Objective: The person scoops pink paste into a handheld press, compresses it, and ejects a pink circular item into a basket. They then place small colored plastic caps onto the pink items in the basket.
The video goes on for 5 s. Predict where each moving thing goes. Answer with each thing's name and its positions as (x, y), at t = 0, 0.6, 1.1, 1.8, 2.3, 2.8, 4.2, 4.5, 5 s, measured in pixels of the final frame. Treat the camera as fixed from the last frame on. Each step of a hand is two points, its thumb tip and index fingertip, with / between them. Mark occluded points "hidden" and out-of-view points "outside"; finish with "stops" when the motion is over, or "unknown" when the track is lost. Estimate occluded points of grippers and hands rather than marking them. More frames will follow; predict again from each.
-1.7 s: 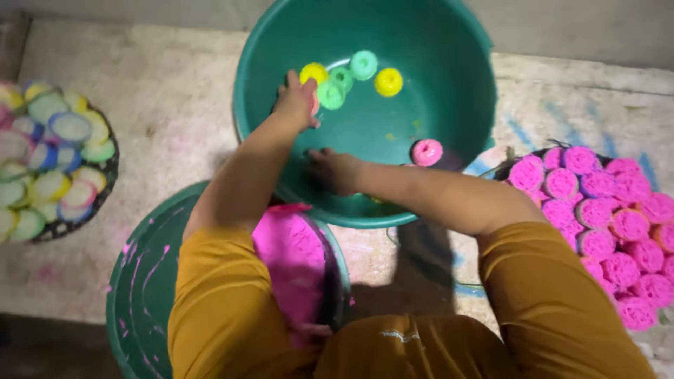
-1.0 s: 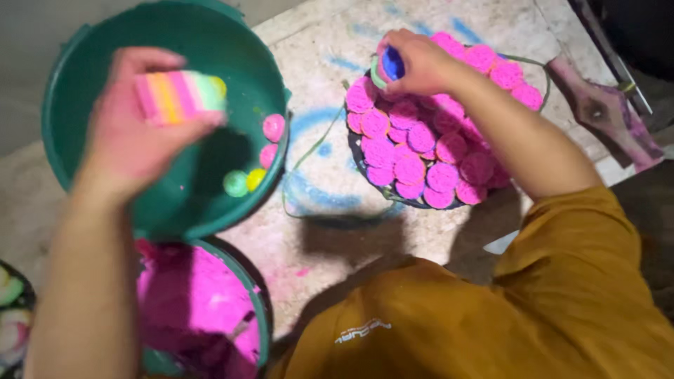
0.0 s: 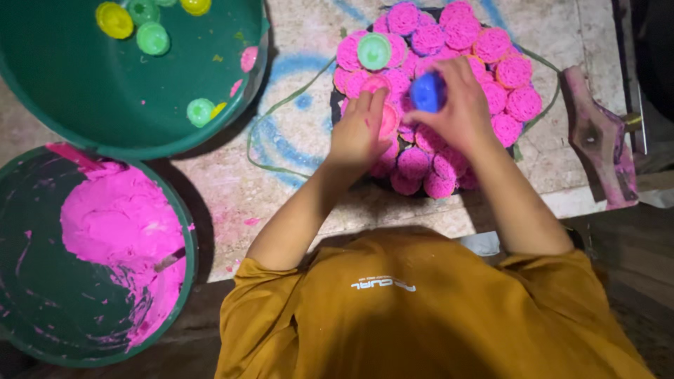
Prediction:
blue plastic cap: (427, 93) (425, 150) (419, 144) (410, 137) (388, 142) stops
mint green plastic cap: (200, 112) (200, 112) (200, 112) (200, 112) (200, 112) (200, 112) hidden outside (405, 41)
mint green plastic cap: (153, 38) (153, 38) (153, 38) (153, 38) (153, 38) hidden (150, 19) (146, 8) (308, 80)
yellow plastic cap: (195, 3) (195, 3) (195, 3) (195, 3) (195, 3) (195, 3) hidden outside (399, 55)
yellow plastic cap: (114, 20) (114, 20) (114, 20) (114, 20) (114, 20) hidden hidden (148, 6) (318, 77)
yellow plastic cap: hidden hidden (450, 154) (461, 115) (444, 113) (427, 110) stops
pink plastic cap: hidden hidden (440, 157) (443, 159) (416, 154) stops
pink plastic cap: (385, 119) (434, 112) (465, 153) (477, 116) (435, 104) (397, 99) stops
left hand: (387, 144)/(385, 90) (443, 143)/(442, 64) (462, 183)/(463, 114) (446, 180)/(453, 128) (370, 154)/(348, 113) unknown
right hand: (403, 122)/(431, 68) (450, 116)/(451, 92) (473, 148)/(472, 138) (493, 106)/(496, 98) (443, 92)/(445, 84) (384, 78)/(376, 55) (171, 126)/(148, 115) outside (406, 32)/(415, 29)

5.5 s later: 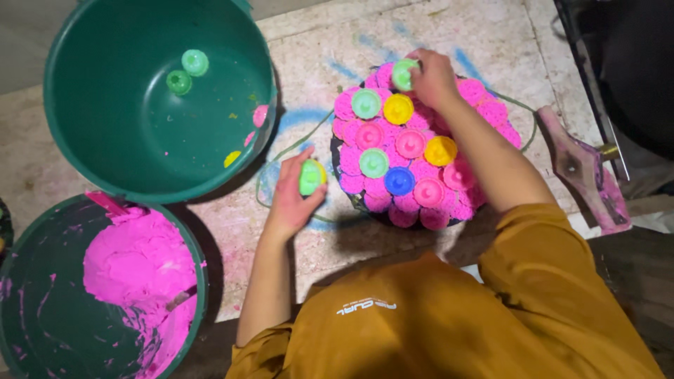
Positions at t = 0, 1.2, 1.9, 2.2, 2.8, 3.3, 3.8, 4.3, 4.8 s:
mint green plastic cap: (405, 74) (395, 92) stops
mint green plastic cap: (309, 177) (433, 111) (427, 132) stops
dark green plastic cap: (179, 82) (179, 82) (179, 82) (179, 82) (179, 82) (179, 82) (179, 82) (245, 71) (366, 50)
yellow plastic cap: (320, 174) (433, 80) (424, 84) (429, 92) stops
yellow plastic cap: (232, 159) (232, 159) (232, 159) (232, 159) (232, 159) (230, 166) (229, 172) (231, 152) (234, 124)
pink plastic cap: (260, 115) (260, 115) (260, 115) (260, 115) (260, 115) (260, 115) (260, 115) (260, 115) (246, 101)
pink plastic cap: (250, 138) (250, 138) (250, 138) (250, 138) (253, 158) (217, 163) (206, 150) (195, 136) (214, 128)
left hand: (324, 189)/(310, 149) (395, 115)/(396, 114) (318, 99)/(317, 83) (227, 134)/(225, 111) (256, 176)/(251, 152) (217, 179)/(211, 157) (235, 170)/(227, 148) (208, 158)/(200, 127) (224, 145)/(214, 116)
right hand: (412, 72)/(410, 63) (446, 98)/(445, 91) (427, 89)/(430, 81) (435, 84)/(436, 67) (312, 102)/(308, 94) (247, 145)/(241, 135) (191, 94)/(161, 74) (181, 115)/(151, 92) (370, 37)/(371, 46)

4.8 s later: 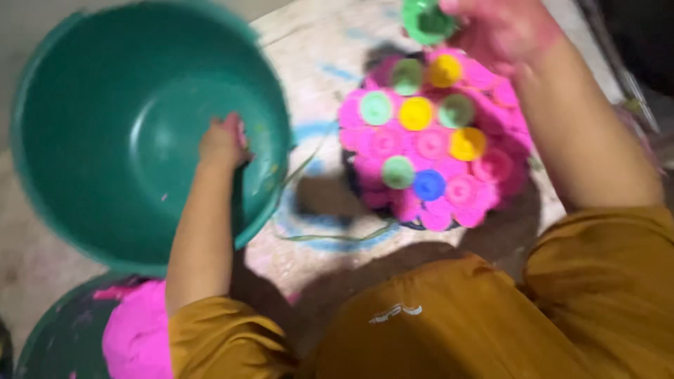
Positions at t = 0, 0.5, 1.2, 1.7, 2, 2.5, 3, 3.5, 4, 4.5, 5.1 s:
wooden hand press: (619, 122) (619, 122) (619, 122) (619, 122) (619, 122) (619, 122) (619, 122) (619, 122) (619, 122) (627, 109) (566, 328)
dark green plastic cap: (428, 19) (516, 66) (525, 56) (550, 56) stops
yellow plastic cap: (277, 122) (282, 73) (472, 96) (527, 70) (544, 90) (533, 83) (509, 88) (514, 86) (525, 114) (539, 113) (539, 113)
pink plastic cap: (265, 109) (246, 77) (432, 103) (493, 77) (516, 87) hidden hidden hidden (520, 86) stops
pink plastic cap: (241, 135) (303, 86) (490, 102) (549, 78) (567, 94) (587, 93) (571, 93) (561, 89) (553, 84) stops
left hand: (252, 152)/(237, 121) (309, 82)/(284, 61) (511, 104)/(493, 77) (573, 74)/(546, 55) (593, 81)/(571, 67) (574, 58)/(562, 58) (529, 71)/(530, 62) (527, 63)/(520, 55) (548, 120)/(543, 87) (493, 151)/(478, 127) (615, 336)/(608, 319)
right hand: outside/(456, 8) (529, 56)/(536, 49) (549, 46)/(545, 41) (582, 96)/(580, 57) (604, 112)/(611, 72) (621, 112)/(630, 85) (622, 93)/(616, 81) (561, 69)/(559, 62) (575, 100)/(578, 91) (650, 148)/outside outside/(647, 285)

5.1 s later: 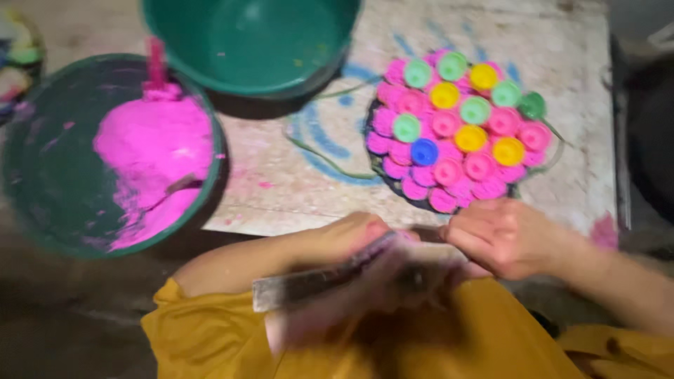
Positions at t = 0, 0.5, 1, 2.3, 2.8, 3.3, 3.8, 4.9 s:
wooden hand press: (395, 279) outside outside (38, 221) (34, 226) (40, 224) outside outside
paste-covered spreading knife: (177, 187) (177, 187) hidden (139, 191) (130, 209) (137, 196) (86, 151) (47, 193)
left hand: (399, 259)/(412, 260) outside (38, 364)/(59, 351) (68, 213)/(47, 204) (58, 214)/(33, 206) (61, 212)/(34, 205) outside (2, 188)/outside
right hand: (453, 275)/(444, 232) outside/(163, 354) outside (128, 192)/(132, 186) (98, 205)/(90, 194) (125, 200)/(126, 192) (58, 153)/(54, 147) (42, 220)/outside

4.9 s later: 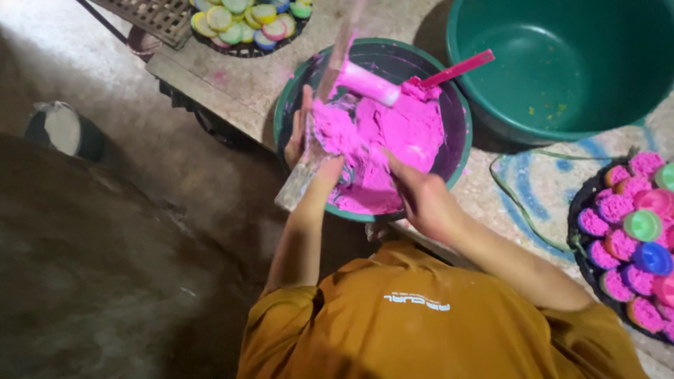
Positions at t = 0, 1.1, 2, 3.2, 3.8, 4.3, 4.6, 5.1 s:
wooden hand press: (329, 124) (355, 171) (352, 157) (322, 143) (307, 117) (302, 109) (276, 106) (655, 264)
paste-covered spreading knife: (366, 149) (376, 183) (385, 161) (346, 144) (355, 166) (354, 142) (396, 129) (437, 161)
left hand: (343, 128)/(327, 108) (375, 168)/(374, 135) (371, 157)/(357, 128) (344, 157)/(326, 130) (328, 120)/(311, 99) (320, 111)/(306, 89) (314, 127)/(310, 118) (558, 286)/(570, 273)
right hand: (399, 184)/(387, 152) (419, 191)/(409, 170) (442, 183)/(441, 162) (397, 174)/(393, 187) (397, 184)/(380, 158) (396, 171)/(382, 150) (420, 173)/(413, 137) outside

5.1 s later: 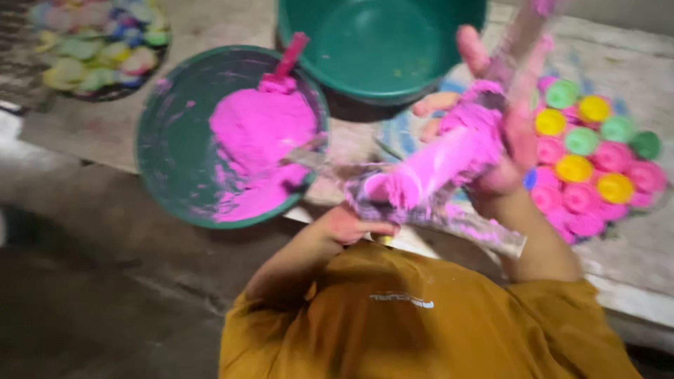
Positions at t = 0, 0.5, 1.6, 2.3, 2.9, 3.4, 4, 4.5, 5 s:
wooden hand press: (437, 179) (622, 207) (637, 134) (640, 133) (643, 121) (648, 124) outside (607, 96) (583, 97)
left hand: (397, 224)/(407, 208) (601, 220)/(614, 190) (559, 61)/(577, 68) (567, 61)/(583, 68) (570, 48)/(586, 59) (566, 63)/(597, 81) (546, 151)/(581, 118) (517, 36)/(547, 46) (503, 43)/(522, 56)
right hand: (519, 113)/(525, 46) (658, 224)/(672, 203) outside/(651, 211) outside/(661, 206) outside/(659, 191) outside/(666, 180) outside/(670, 177) (641, 109)/(627, 155) (618, 105)/(617, 136)

